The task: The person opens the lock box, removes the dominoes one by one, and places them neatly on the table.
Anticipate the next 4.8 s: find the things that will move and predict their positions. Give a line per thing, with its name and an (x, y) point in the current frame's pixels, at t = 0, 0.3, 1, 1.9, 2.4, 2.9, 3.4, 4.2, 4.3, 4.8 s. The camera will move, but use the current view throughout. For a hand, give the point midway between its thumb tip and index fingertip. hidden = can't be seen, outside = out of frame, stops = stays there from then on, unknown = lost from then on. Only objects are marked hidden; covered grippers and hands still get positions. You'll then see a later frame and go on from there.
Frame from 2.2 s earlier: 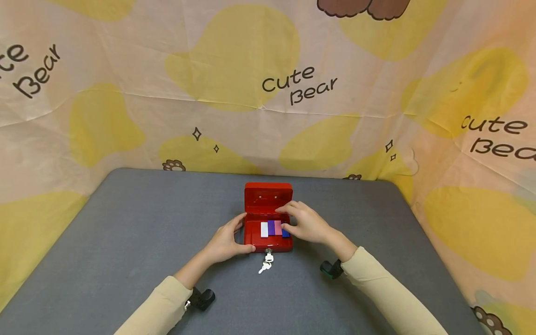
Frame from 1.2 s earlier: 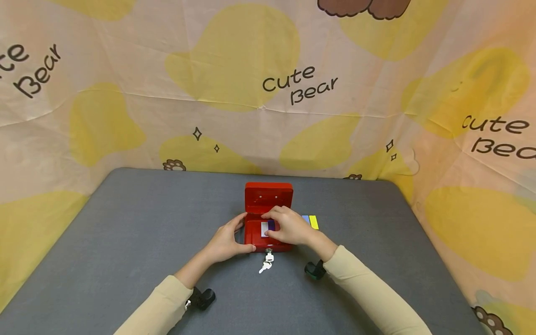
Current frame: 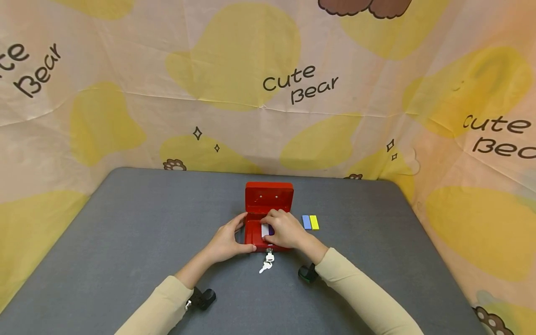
white domino: (265, 229) (265, 230) (264, 230) (275, 225) (291, 219) (302, 220) (314, 219) (322, 221) stops
right hand: (259, 231) (259, 231) (258, 231) (269, 226) (285, 220) (297, 220) (309, 219) (317, 220) stops

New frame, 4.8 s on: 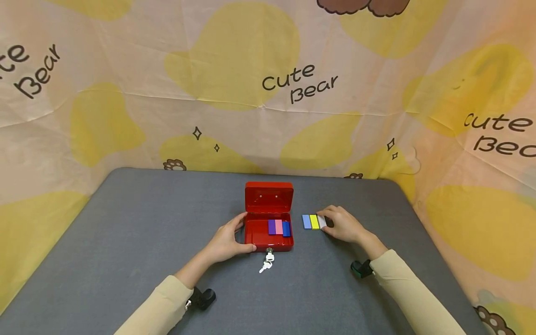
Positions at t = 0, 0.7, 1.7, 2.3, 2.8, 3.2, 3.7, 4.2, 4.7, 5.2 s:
right hand: (317, 221) (316, 221) (300, 215) (284, 217) (273, 217) (267, 221) (265, 226) stops

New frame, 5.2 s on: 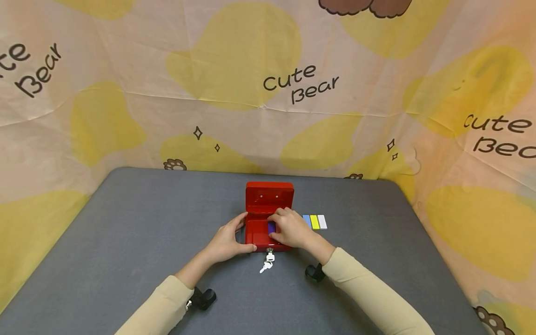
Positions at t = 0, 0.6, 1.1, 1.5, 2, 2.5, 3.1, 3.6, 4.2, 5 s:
purple domino: (272, 227) (272, 228) (271, 229) (270, 229) (272, 225) (281, 223) (299, 218) (309, 216) (321, 218) (330, 221)
right hand: (266, 228) (267, 229) (265, 230) (265, 230) (266, 227) (276, 224) (294, 219) (305, 217) (316, 219) (325, 220)

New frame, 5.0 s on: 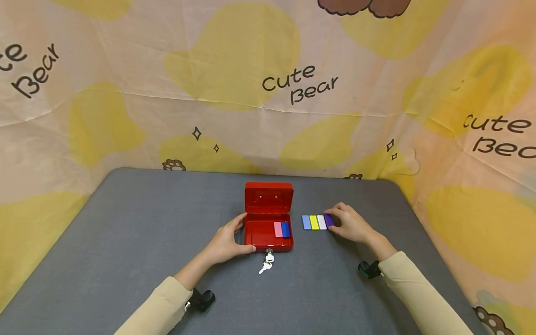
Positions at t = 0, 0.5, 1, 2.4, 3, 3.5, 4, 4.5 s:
right hand: (324, 221) (324, 222) (324, 222) (292, 215) (278, 220) (272, 221) (269, 228) (265, 229)

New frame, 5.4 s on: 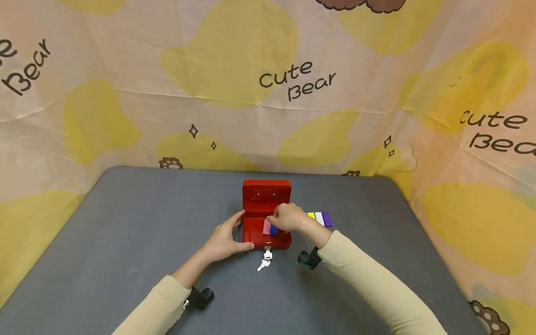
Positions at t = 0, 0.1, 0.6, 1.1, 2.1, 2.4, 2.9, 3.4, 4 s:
pink domino: (267, 227) (267, 227) (262, 227) (253, 227) (248, 227) stops
dark blue domino: (274, 230) (274, 231) (270, 231) (261, 229) (255, 228) stops
right hand: (269, 225) (270, 227) (264, 225) (255, 225) (251, 222) (248, 223) (245, 226) stops

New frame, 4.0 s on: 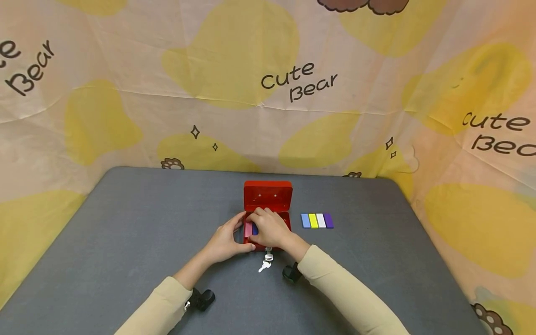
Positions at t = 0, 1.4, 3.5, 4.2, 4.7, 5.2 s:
pink domino: (249, 229) (272, 221) (334, 216) (336, 219) stops
right hand: (245, 230) (268, 222) (331, 217) stops

